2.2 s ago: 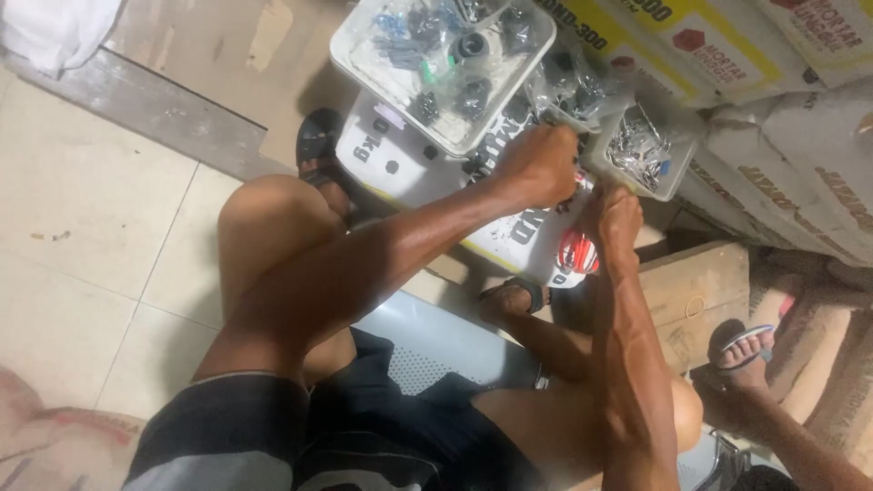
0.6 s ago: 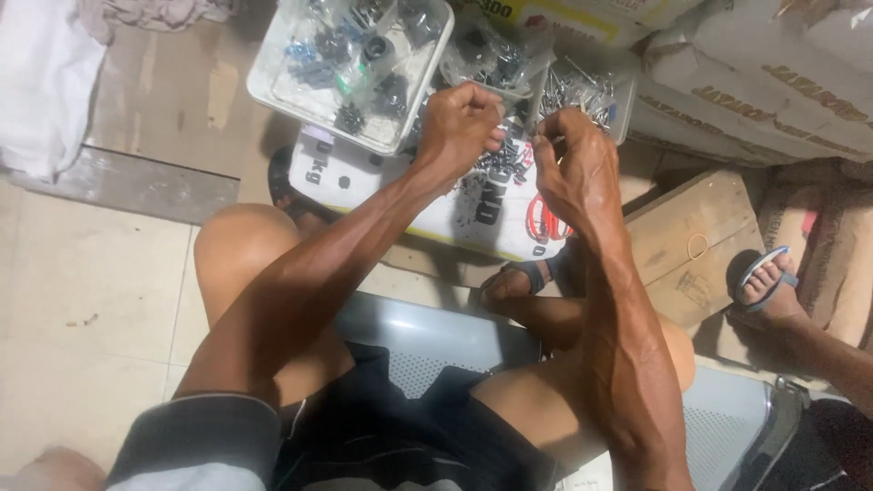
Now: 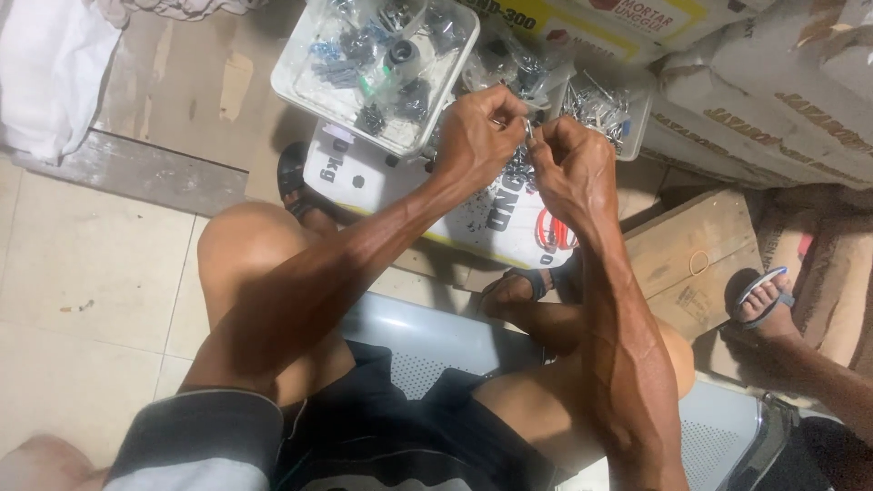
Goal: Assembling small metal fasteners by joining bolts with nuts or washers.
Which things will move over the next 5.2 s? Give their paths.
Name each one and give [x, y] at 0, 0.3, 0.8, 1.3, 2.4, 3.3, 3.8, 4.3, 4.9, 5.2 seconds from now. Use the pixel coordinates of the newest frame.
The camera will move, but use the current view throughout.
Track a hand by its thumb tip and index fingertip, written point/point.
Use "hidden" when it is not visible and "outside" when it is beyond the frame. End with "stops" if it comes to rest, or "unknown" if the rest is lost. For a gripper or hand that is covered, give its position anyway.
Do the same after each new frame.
small silver bolt: [529, 131] [546, 136] [544, 139] hidden hidden hidden hidden hidden hidden hidden
left hand: [520, 119]/[525, 123] [534, 125]/[538, 142] [532, 131]/[538, 144] [518, 120]/[527, 132] [538, 124]/[540, 136] [531, 121]/[538, 138] [504, 120]/[504, 132] [484, 124]/[504, 119] [516, 139]/[532, 134] [532, 132]/[530, 149]
right hand: [542, 141]/[536, 156] [558, 136]/[552, 137] [540, 147]/[545, 142] [568, 168]/[563, 189] [571, 128]/[577, 127] [551, 132]/[557, 131] [560, 175]/[560, 171] [575, 185]/[564, 171] [551, 175]/[541, 157] [561, 141]/[558, 134]

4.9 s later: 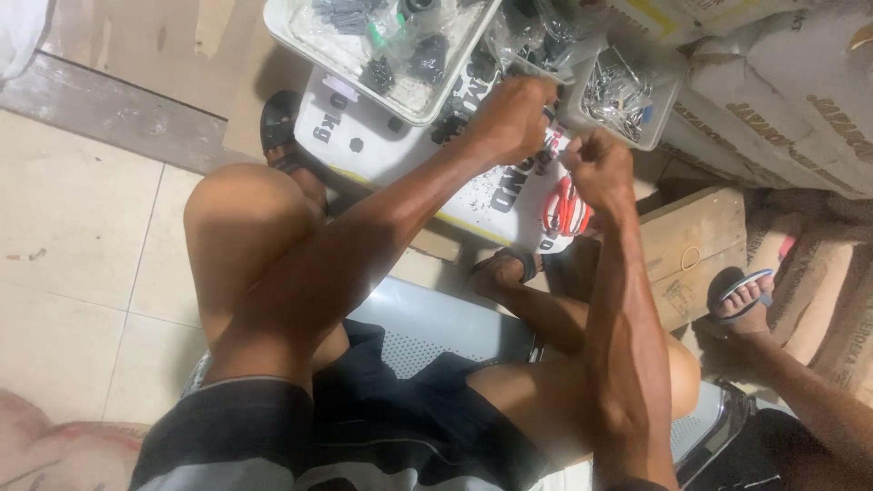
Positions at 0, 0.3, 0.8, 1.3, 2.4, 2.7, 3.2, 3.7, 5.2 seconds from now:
small silver bolt: hidden [585, 116] [564, 120] [557, 112] hidden hidden hidden hidden hidden
small silver bolt: hidden hidden hidden hidden hidden hidden [574, 121] [615, 118] [598, 110]
left hand: [541, 115]/[558, 111] [562, 110]/[558, 129] [544, 104]/[540, 124] [544, 102]/[546, 123] [501, 111]/[506, 110] [504, 114]/[512, 124] [551, 128]/[576, 107] [569, 114]/[572, 129] [583, 114]/[589, 120]
right hand: [571, 158]/[562, 137] [598, 125]/[597, 116] [583, 126]/[581, 119] [565, 115]/[566, 116] [567, 167]/[562, 162] [553, 161]/[541, 165] [579, 128]/[582, 118] [626, 126]/[635, 108] [595, 110]/[604, 110]

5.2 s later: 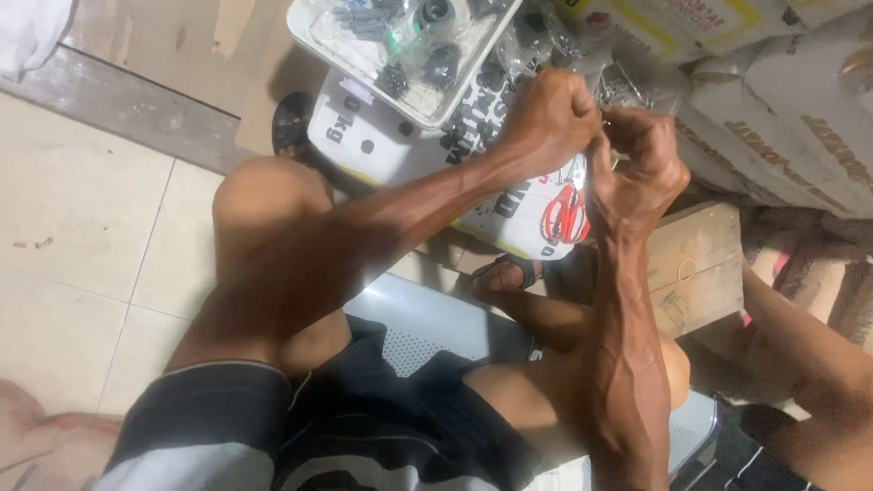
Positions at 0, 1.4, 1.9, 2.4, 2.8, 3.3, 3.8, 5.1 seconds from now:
small silver bolt: hidden hidden [595, 136] [622, 117] [601, 132] [589, 137] hidden hidden
left hand: [589, 127]/[595, 132] [509, 189]/[501, 181] [558, 160]/[584, 150] [597, 136]/[600, 150] [574, 128]/[580, 152] [575, 125]/[577, 135] [506, 146]/[502, 136] [526, 131]/[531, 128]
right hand: [603, 123]/[611, 123] [540, 177]/[541, 173] [608, 134]/[612, 116] [633, 115]/[622, 117] [616, 127]/[620, 124] [588, 144]/[602, 140] [573, 159]/[573, 159] [586, 157]/[588, 140]

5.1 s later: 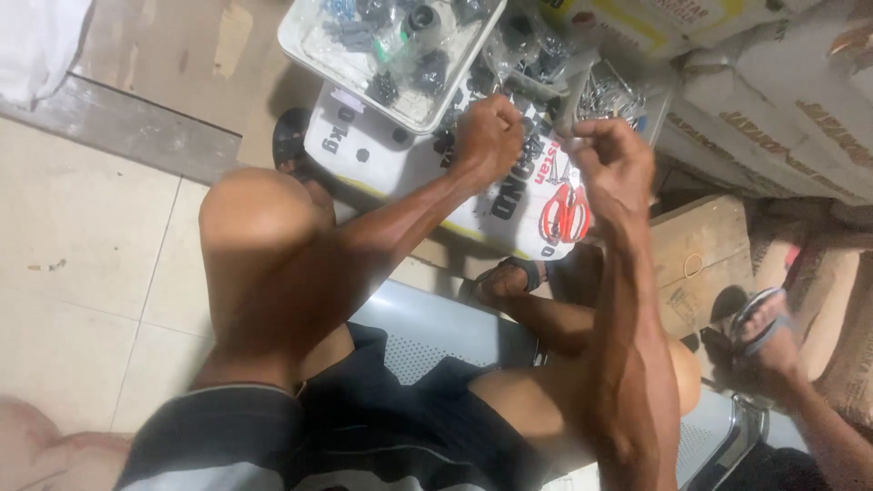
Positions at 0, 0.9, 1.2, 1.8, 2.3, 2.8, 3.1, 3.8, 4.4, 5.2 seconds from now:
small silver bolt: [562, 134] [573, 120] [578, 121] hidden hidden hidden hidden hidden hidden hidden
left hand: [513, 124]/[518, 121] [557, 109]/[556, 108] [560, 104]/[563, 112] [534, 139]/[539, 147] [563, 98]/[565, 107] [561, 109]/[563, 112] [562, 118]/[572, 109] [552, 112]/[581, 110] [593, 101]/[580, 82] [550, 77]/[550, 109]
right hand: [572, 145]/[573, 127] [591, 133]/[594, 131] [586, 131]/[597, 130] [555, 164]/[556, 158] [531, 120]/[534, 134] [535, 112]/[536, 113] [590, 117]/[602, 111] [597, 128]/[607, 119] [590, 113]/[597, 105] [545, 159]/[548, 175]

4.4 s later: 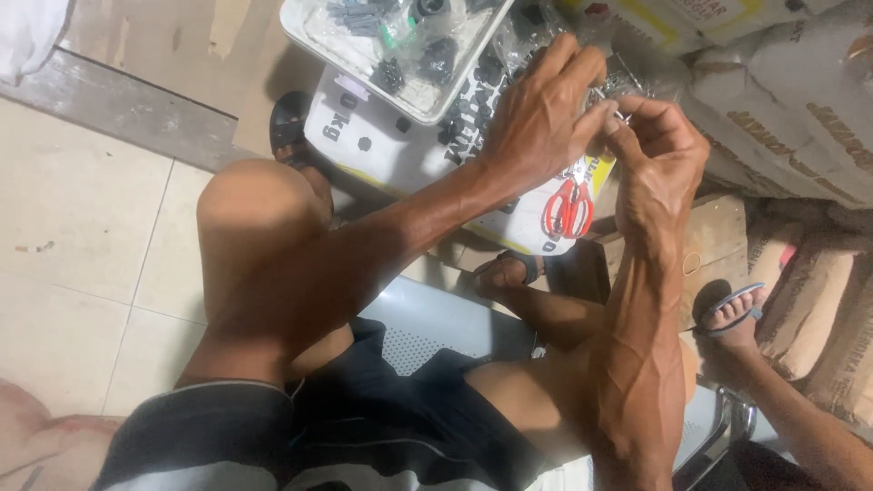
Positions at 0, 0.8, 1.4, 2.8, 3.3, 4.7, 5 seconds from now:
small silver bolt: hidden hidden hidden [559, 138] [586, 121] hidden hidden
left hand: [608, 102]/[597, 82] [565, 74]/[563, 107] [566, 53]/[566, 87] [532, 120]/[570, 98] [571, 110]/[570, 128] [540, 58]/[540, 73] [537, 120]/[543, 126]
right hand: [608, 116]/[615, 107] [551, 155]/[554, 172] [504, 104]/[498, 108] [563, 138]/[567, 141] [571, 118]/[594, 122] [516, 124]/[518, 130] [551, 101]/[549, 100]

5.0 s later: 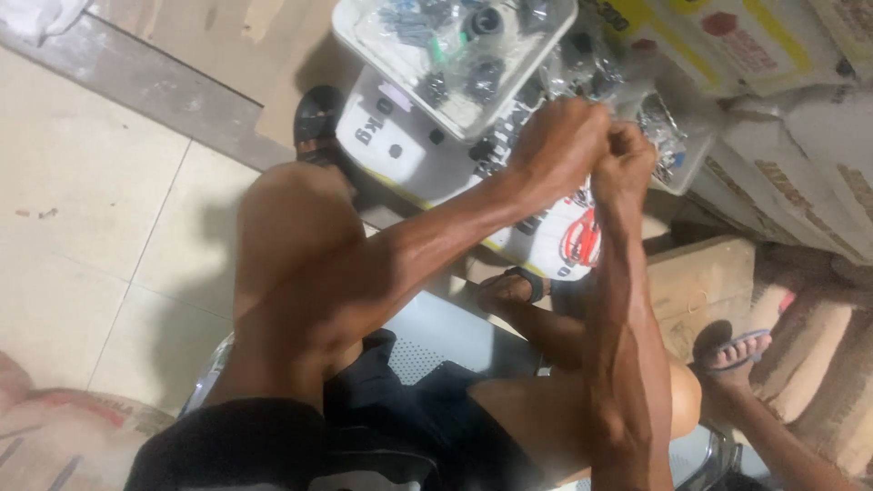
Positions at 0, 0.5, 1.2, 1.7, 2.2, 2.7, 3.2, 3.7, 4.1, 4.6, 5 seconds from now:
small silver bolt: hidden [674, 155] [648, 137] [645, 164] hidden hidden hidden hidden hidden hidden hidden
small silver bolt: hidden hidden hidden hidden hidden hidden hidden [691, 143] [673, 138] [667, 147] hidden
left hand: [585, 149]/[589, 155] [637, 143]/[641, 165] [623, 125]/[626, 143] [624, 119]/[645, 97] [645, 101]/[626, 116] [632, 108]/[628, 142] [615, 126]/[631, 131] [648, 148]/[642, 164] [618, 143]/[630, 166] [652, 137]/[654, 112] [606, 139]/[613, 146]
right hand: [597, 130]/[595, 129] [700, 160]/[694, 154] [656, 141]/[663, 140] [649, 172]/[658, 172] [592, 184]/[598, 202] [578, 143]/[578, 155] [624, 143]/[630, 134] [722, 144]/[710, 139] [685, 144]/[677, 158] [679, 145]/[684, 148] [674, 164]/[675, 170]

